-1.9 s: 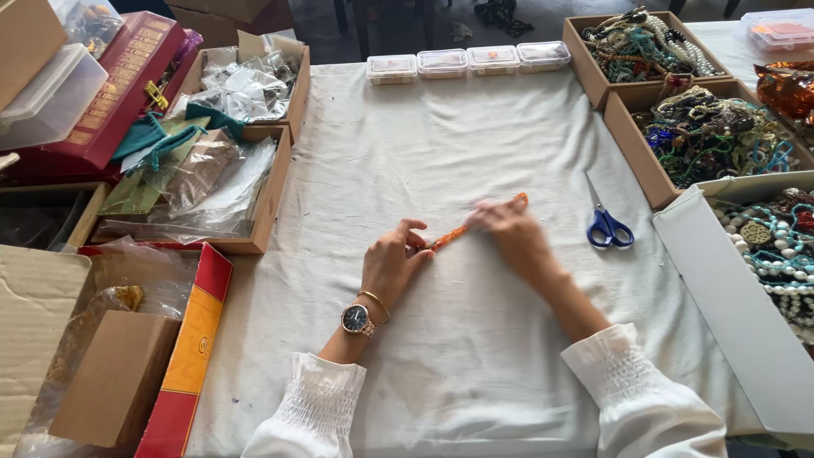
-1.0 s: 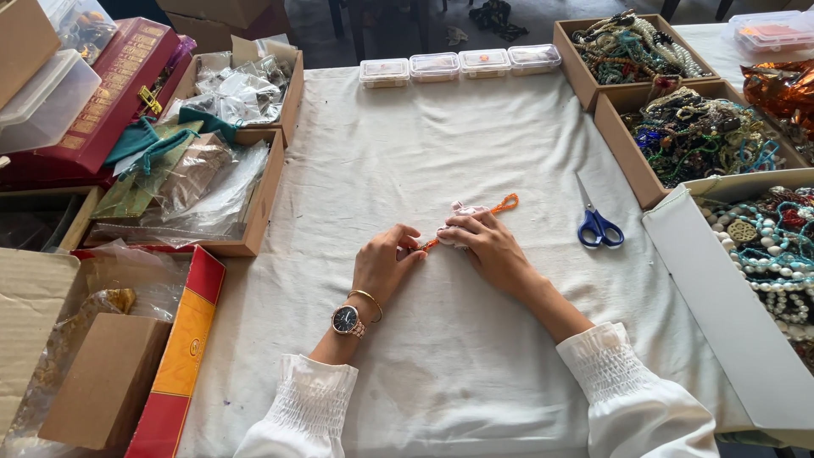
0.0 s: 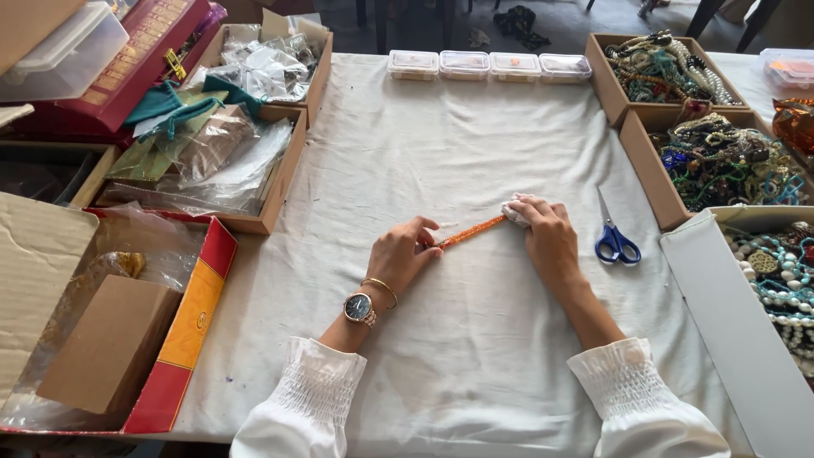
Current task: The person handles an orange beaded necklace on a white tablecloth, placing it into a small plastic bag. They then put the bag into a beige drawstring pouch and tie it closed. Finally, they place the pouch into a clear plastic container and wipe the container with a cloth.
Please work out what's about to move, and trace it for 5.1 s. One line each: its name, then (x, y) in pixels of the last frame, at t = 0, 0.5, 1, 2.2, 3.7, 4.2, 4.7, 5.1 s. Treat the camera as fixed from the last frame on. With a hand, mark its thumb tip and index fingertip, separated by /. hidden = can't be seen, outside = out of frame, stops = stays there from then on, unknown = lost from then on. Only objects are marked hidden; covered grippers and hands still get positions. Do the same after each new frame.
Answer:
orange beaded necklace: (478, 229) (482, 227) (483, 224) (480, 223) (474, 239) (492, 236) (518, 229) (498, 226)
pale pink wiping cloth: (514, 211) (526, 206) (508, 212) (539, 217) (506, 215) (521, 206) (474, 253) (577, 200)
left hand: (439, 251)/(435, 230) (438, 249)/(430, 235) (439, 251)/(429, 236) (429, 229)/(419, 212) (444, 258)/(435, 253) (454, 243)/(443, 215) (460, 265)/(447, 257) (448, 257)/(437, 253)
right hand: (530, 224)/(513, 202) (529, 215)/(513, 205) (514, 221)/(497, 211) (525, 222)/(524, 207) (514, 229)/(498, 214) (525, 216)/(519, 194) (473, 260)/(462, 243) (572, 207)/(569, 189)

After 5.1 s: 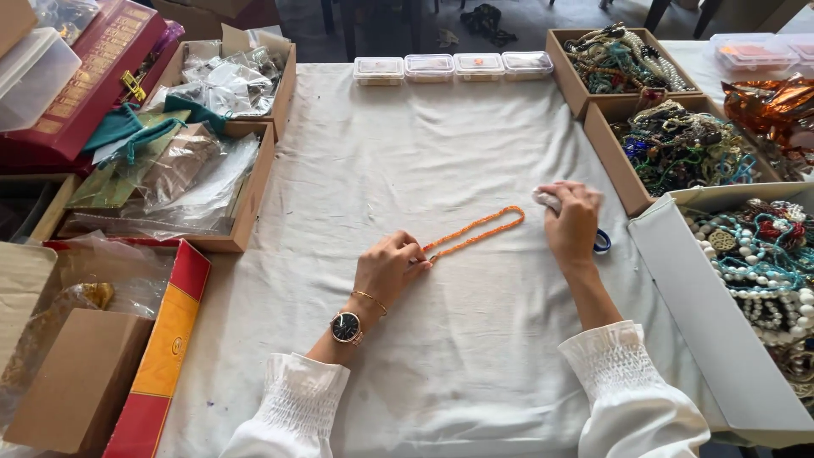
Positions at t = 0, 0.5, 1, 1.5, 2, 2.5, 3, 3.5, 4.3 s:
orange beaded necklace: (476, 230) (450, 236) (453, 251) (440, 255) (454, 244) (454, 244) (446, 240) (443, 241) (431, 237)
pale pink wiping cloth: (548, 200) (580, 208) (580, 208) (580, 208) (580, 208) (580, 208) (615, 198) (608, 202) (608, 202)
left hand: (430, 264)/(418, 261) (394, 218)/(386, 224) (384, 219)/(377, 213) (394, 238)/(387, 235) (403, 266)/(398, 260) (399, 274)/(388, 264) (392, 261)/(381, 251) (390, 252)/(386, 242) (476, 247)/(471, 238)
right hand: (547, 205)/(543, 188) (495, 238)/(495, 227) (514, 221)/(508, 210) (479, 248)/(476, 240) (505, 228)/(503, 221) (509, 235)/(505, 226) (557, 206)/(566, 184) (499, 234)/(498, 226) (493, 226)/(497, 224)

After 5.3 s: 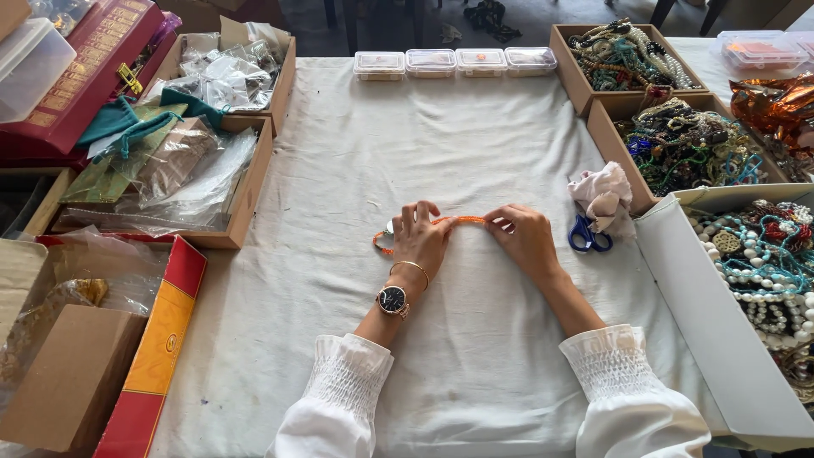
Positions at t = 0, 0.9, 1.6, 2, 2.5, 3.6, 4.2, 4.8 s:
left hand: (452, 231)/(456, 221) (469, 237)/(461, 235) (461, 234)/(453, 232) (465, 233)/(456, 232) (470, 241)/(464, 226) (468, 235)/(461, 233) (462, 234)/(462, 228) (455, 232)/(460, 223)
right hand: (486, 224)/(487, 219) (476, 238)/(471, 229) (472, 237)/(473, 232) (478, 231)/(474, 222) (474, 232)/(469, 225) (475, 236)/(468, 224) (473, 237)/(466, 223) (471, 231)/(473, 222)

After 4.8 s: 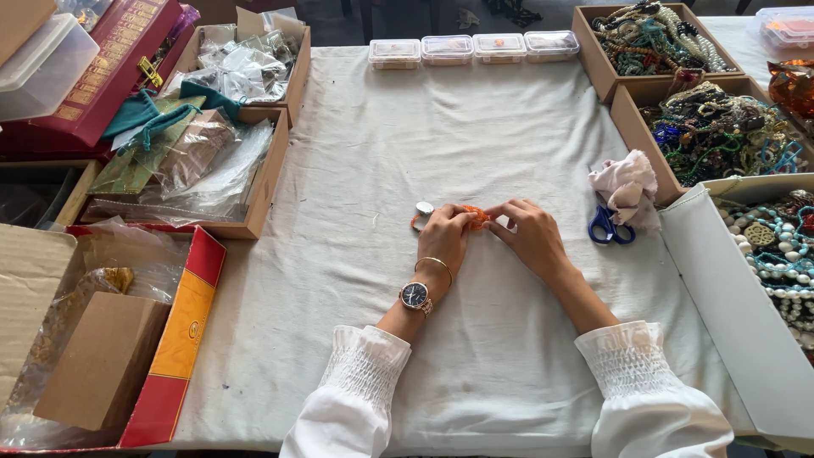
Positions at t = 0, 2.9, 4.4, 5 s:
left hand: (469, 225)/(475, 216) (707, 440)/(757, 405) (470, 223)/(466, 218) (473, 223)/(472, 220)

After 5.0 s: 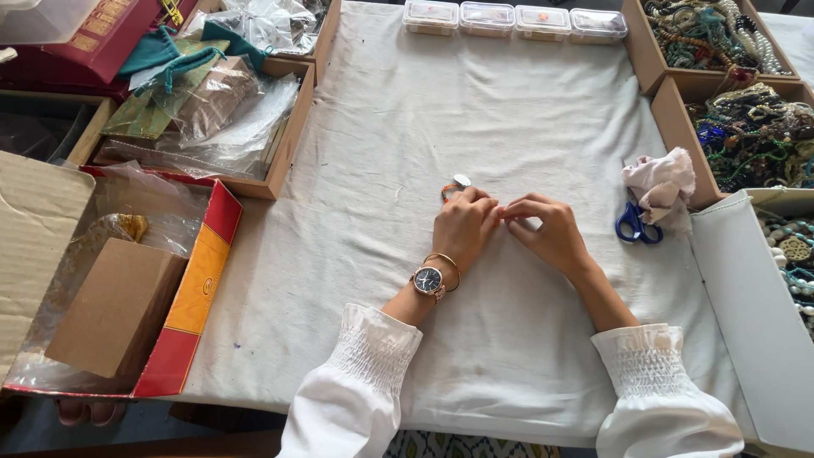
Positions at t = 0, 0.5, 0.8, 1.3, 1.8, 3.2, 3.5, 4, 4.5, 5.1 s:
orange beaded necklace: (478, 201) (481, 207) (485, 207) (477, 206) (479, 206) (492, 205) (493, 208) (493, 207) (490, 202) (490, 201)
left hand: (498, 209)/(496, 205) (492, 214)/(494, 174) (469, 192)/(471, 185) (466, 206)/(461, 185) (466, 206)/(466, 198) (486, 221)/(487, 213) (487, 221)/(487, 213) (487, 217)/(488, 210) (487, 219)/(487, 206) (486, 203)/(490, 193)
right hand: (510, 221)/(501, 212) (499, 231)/(494, 214) (498, 229)/(497, 214) (497, 227)/(486, 215) (498, 223)/(491, 213) (500, 234)/(493, 224) (498, 237)/(495, 228) (504, 226)/(505, 210) (503, 219)/(498, 208) (503, 216)/(496, 206)

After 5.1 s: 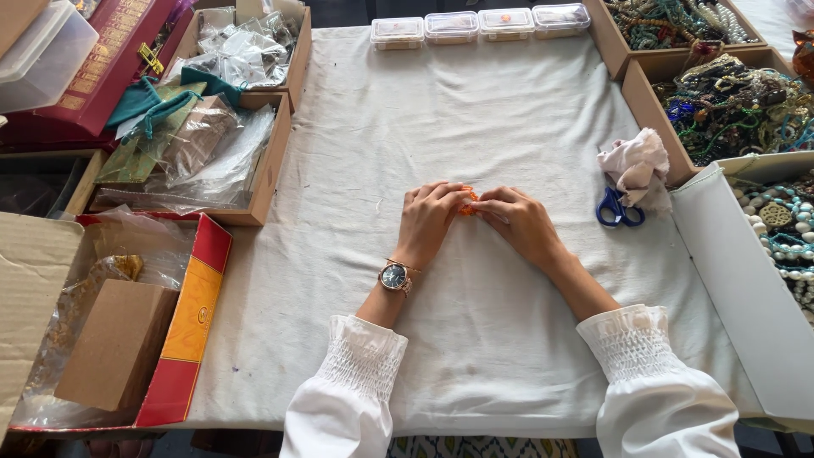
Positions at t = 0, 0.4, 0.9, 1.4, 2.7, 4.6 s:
left hand: (463, 203)/(466, 192) (461, 205)/(472, 193) (467, 208)/(467, 198) (468, 215)/(469, 197) (496, 453)/(490, 440) unknown
right hand: (479, 213)/(472, 204) (480, 213)/(474, 205) (480, 213)/(475, 202) (486, 206)/(481, 197) (489, 193)/(481, 186) (494, 207)/(485, 203)

